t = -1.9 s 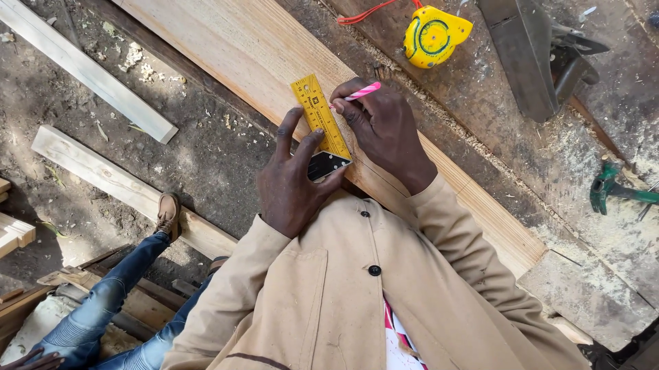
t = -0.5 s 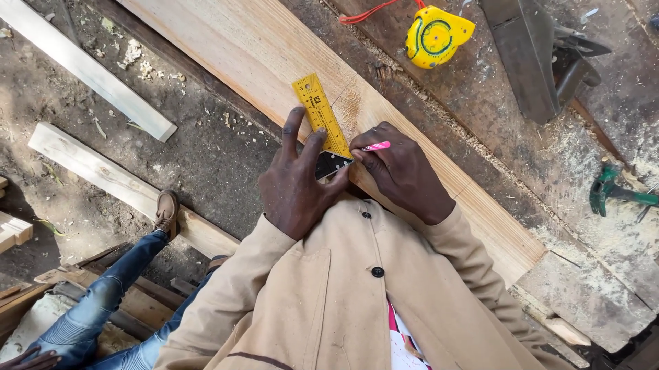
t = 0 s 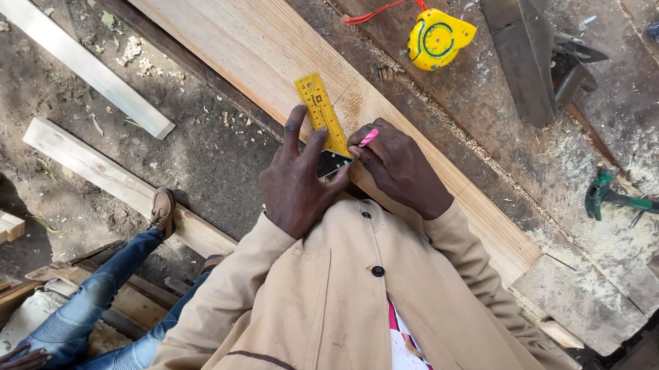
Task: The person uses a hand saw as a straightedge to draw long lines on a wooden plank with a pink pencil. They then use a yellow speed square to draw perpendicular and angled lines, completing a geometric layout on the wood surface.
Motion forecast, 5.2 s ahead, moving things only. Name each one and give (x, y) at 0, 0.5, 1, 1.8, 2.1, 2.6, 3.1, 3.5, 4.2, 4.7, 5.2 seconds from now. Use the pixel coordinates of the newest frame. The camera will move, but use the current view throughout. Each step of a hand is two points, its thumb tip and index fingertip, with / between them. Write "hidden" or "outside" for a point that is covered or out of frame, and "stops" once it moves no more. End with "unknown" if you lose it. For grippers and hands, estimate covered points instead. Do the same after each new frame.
pink pencil: (368, 138) (365, 92) (369, 123) (368, 126) (382, 166) (396, 176) (466, 186) (460, 150) (500, 178) (346, 149) (356, 143)
yellow try square with black handle: (323, 123) (324, 124) (323, 125) (323, 124) (323, 126) (298, 132) (457, 126) (467, 98) (473, 127) (469, 120) (469, 120)
left hand: (351, 166)/(327, 133) (350, 168)/(326, 135) (350, 168)/(325, 134) (348, 167)/(322, 136) (345, 168)/(321, 137) (327, 181)/(305, 159) (270, 160)/(265, 123) (203, 120)/(228, 111) (229, 123)/(238, 121) (238, 13)/(233, 5) outside
right hand: (352, 145)/(348, 149) (341, 104)/(333, 104) (341, 122)/(336, 120) (340, 118)/(330, 113) (353, 155)/(344, 151) (373, 162)/(365, 158) (449, 143)/(446, 151) (447, 124)/(463, 108) (487, 136)/(493, 141) (311, 149)/(357, 100) (299, 174)/(362, 108)

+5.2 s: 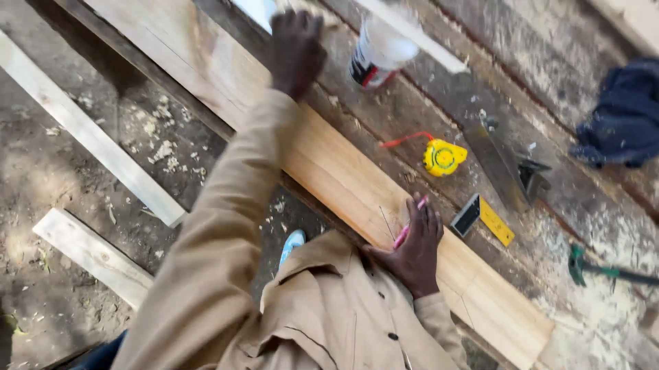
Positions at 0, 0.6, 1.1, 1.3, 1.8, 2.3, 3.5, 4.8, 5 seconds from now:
pink pencil: (408, 226) (390, 201) (379, 216) (419, 241) (443, 255) stops
hand saw with wooden handle: (263, 12) (276, 118) (280, 123) (313, 152) (354, 158) (353, 158) (354, 161) (367, 162) (367, 163)
left hand: (315, 47)/(319, 21) (366, 239)/(365, 218) (263, 148)/(236, 126) (277, 145)/(245, 139) (303, 144)/(287, 139) (328, 157)/(303, 128) (325, 161)/(294, 130) (338, 175)/(300, 134) (338, 175)/(301, 134)
right hand: (362, 251)/(410, 201) (371, 210)/(379, 194) (369, 222)/(368, 199) (409, 252)/(407, 229) (435, 264)/(430, 244) stops

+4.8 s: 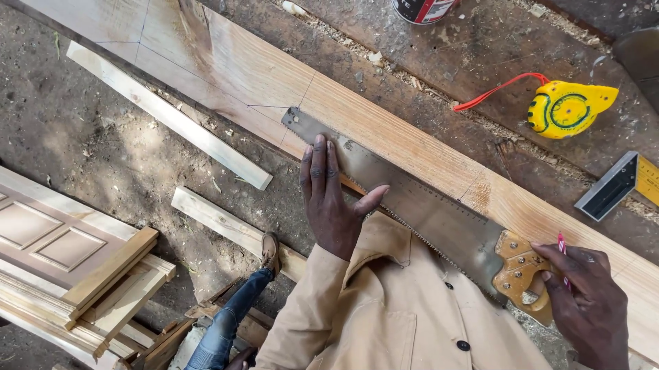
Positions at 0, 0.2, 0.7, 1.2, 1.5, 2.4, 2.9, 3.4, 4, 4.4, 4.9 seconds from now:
pink pencil: (563, 259) (565, 261) (564, 255) (567, 260) (567, 259) (507, 207) (465, 195) (354, 131) (291, 103) (304, 125) (314, 137)
hand saw with wooden handle: (417, 206) (418, 205) (414, 204) (411, 201) (413, 200) (402, 193) (404, 194) (407, 186) stops
left hand: (389, 185)/(331, 144) (390, 184)/(332, 144) (404, 186)/(335, 141) (407, 184)/(339, 140) (424, 188)/(339, 138) (426, 198)/(331, 142) (431, 195)/(332, 140) (419, 199)/(332, 139) (415, 203)/(330, 139) (401, 195)/(336, 141) (416, 203)/(331, 140)
right hand: (553, 276)/(543, 244) (549, 275)/(542, 244) (550, 270)/(540, 243) (555, 269)/(542, 245) (555, 270)/(542, 245) (471, 205)/(472, 202) (443, 199)/(442, 200) (337, 148)/(347, 146) (274, 119)/(284, 118) (284, 130)/(284, 127) (296, 139)/(287, 133)

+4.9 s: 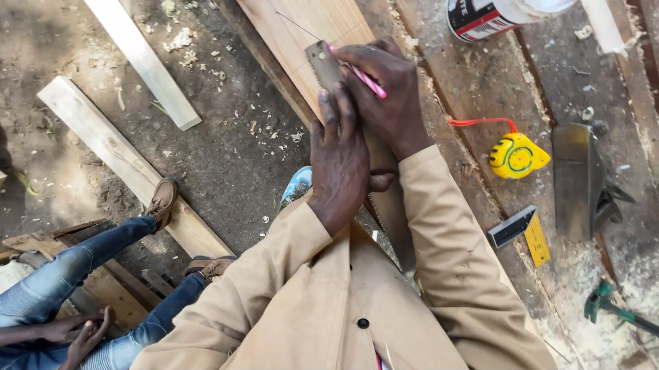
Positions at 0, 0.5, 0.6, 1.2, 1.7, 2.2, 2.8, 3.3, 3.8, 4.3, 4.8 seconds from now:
pink pencil: (360, 74) (455, 213) (464, 220) (458, 197) (477, 266) (474, 278) (540, 317) outside (532, 300) (529, 249) (514, 271)
hand saw with wooden handle: (382, 170) (383, 182) (377, 177) (356, 176) (354, 175) (348, 172) (406, 170) outside outside stops
left hand: (391, 187)/(353, 91) (398, 187)/(354, 92) (401, 187)/(355, 92) (396, 185)/(359, 98) (399, 185)/(359, 105) (417, 193)/(368, 138) (399, 188)/(361, 148) (423, 239)/(432, 208) (428, 174)/(443, 125) (399, 221)/(459, 185) (411, 254)/(478, 230)
right hand: (342, 67)/(334, 56) (433, 204)/(427, 195) (440, 210)/(434, 204) (435, 189)/(429, 188) (450, 270)/(461, 253) (455, 287)/(470, 278) (522, 287)/(518, 293) outside (529, 275)/(531, 273) (517, 231)/(521, 225) (513, 232)/(508, 243)

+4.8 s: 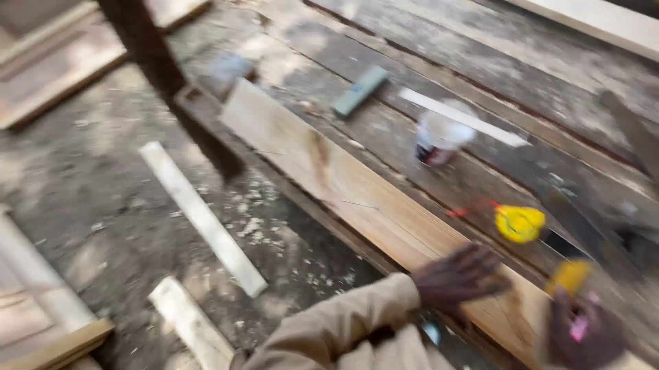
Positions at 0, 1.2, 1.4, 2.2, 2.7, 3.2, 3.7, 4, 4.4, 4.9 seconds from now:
pink pencil: (580, 325) outside outside outside outside outside outside outside outside outside
wide wooden plank with pencil lines: (432, 252) (432, 252) (432, 252) (432, 252) (464, 306) (453, 316) (469, 315) (474, 317) (481, 321) (468, 334)
right hand: (550, 285)/(557, 299) outside outside outside outside outside outside outside outside outside

